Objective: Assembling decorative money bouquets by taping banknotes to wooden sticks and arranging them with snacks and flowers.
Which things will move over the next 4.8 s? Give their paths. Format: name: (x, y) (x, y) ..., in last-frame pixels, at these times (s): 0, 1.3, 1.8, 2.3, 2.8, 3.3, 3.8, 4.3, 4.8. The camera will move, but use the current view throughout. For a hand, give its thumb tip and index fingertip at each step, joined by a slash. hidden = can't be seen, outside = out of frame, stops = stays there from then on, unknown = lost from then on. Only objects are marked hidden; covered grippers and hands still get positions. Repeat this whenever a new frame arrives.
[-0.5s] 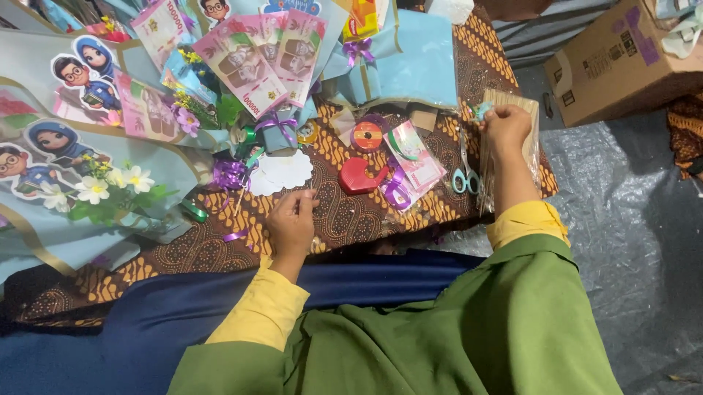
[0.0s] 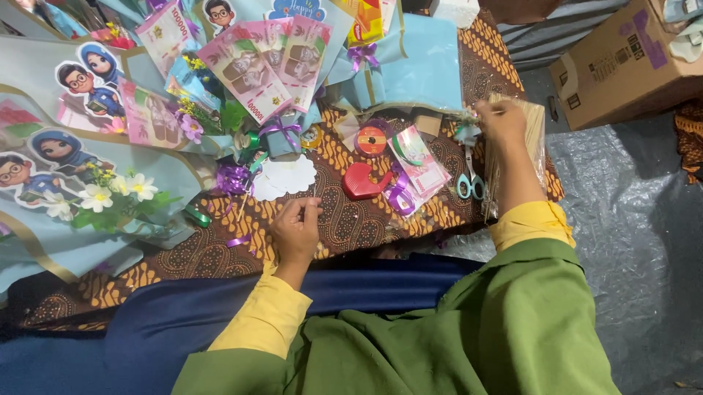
red tape dispenser: (364, 180) (364, 180) (364, 180) (364, 180) (360, 182) (365, 147) (378, 128) stops
thin wooden stick: hidden hidden (490, 213) (339, 207) (312, 206) (315, 196) (315, 191) (317, 186) (321, 182)
thin wooden stick: hidden hidden (488, 220) (342, 230) (331, 214) stops
pink banknote: (420, 161) (420, 161) (420, 161) (420, 161) (420, 161) (420, 161) (415, 160) (434, 161) (432, 160)
left hand: (312, 200)/(321, 206) (315, 205)/(323, 211) (315, 204)/(324, 208) (344, 227)/(348, 220) (314, 220)/(316, 214) (319, 221)/(323, 214) (316, 218)/(321, 211) (318, 216)/(323, 210) (322, 207)/(328, 203)
right hand: (478, 111)/(488, 112) (489, 215)/(497, 218) (471, 247)/(465, 242) (354, 262)/(356, 263) (353, 202)/(364, 169) (365, 163)/(370, 151) (418, 155)/(430, 148) (449, 164)/(453, 158) (440, 144)/(449, 141)

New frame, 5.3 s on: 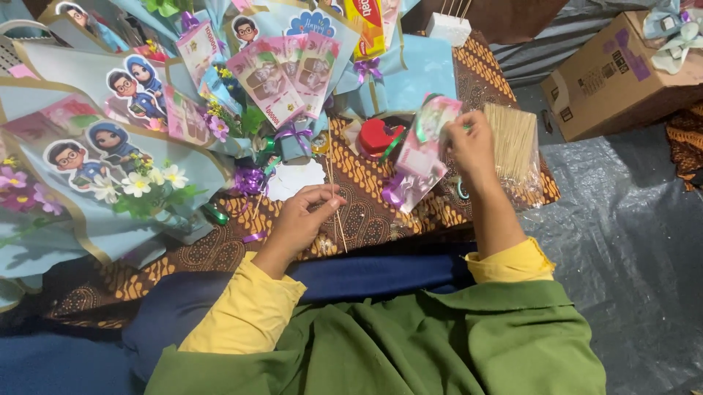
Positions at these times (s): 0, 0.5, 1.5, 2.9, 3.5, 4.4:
thin wooden stick: (331, 176) (310, 174) (282, 149) (275, 158) (280, 159) (257, 151)
pink banknote: (426, 140) (339, 167) (263, 178) stops
purple ribbon strip: (394, 189) (335, 159) (354, 163) (337, 157) stops
green ribbon strip: (395, 143) (398, 149) (398, 149) (379, 142) (391, 118) hidden
left hand: (339, 201)/(342, 202) (325, 198)/(336, 197) (280, 188)/(284, 189) (267, 184)/(269, 186) (278, 183)/(280, 187) (266, 182)/(268, 188)
right hand: (447, 128)/(453, 123) (354, 181)/(352, 185) (378, 146)/(371, 129) (397, 134)/(378, 116) (394, 103)/(404, 104) (424, 101)/(427, 85)

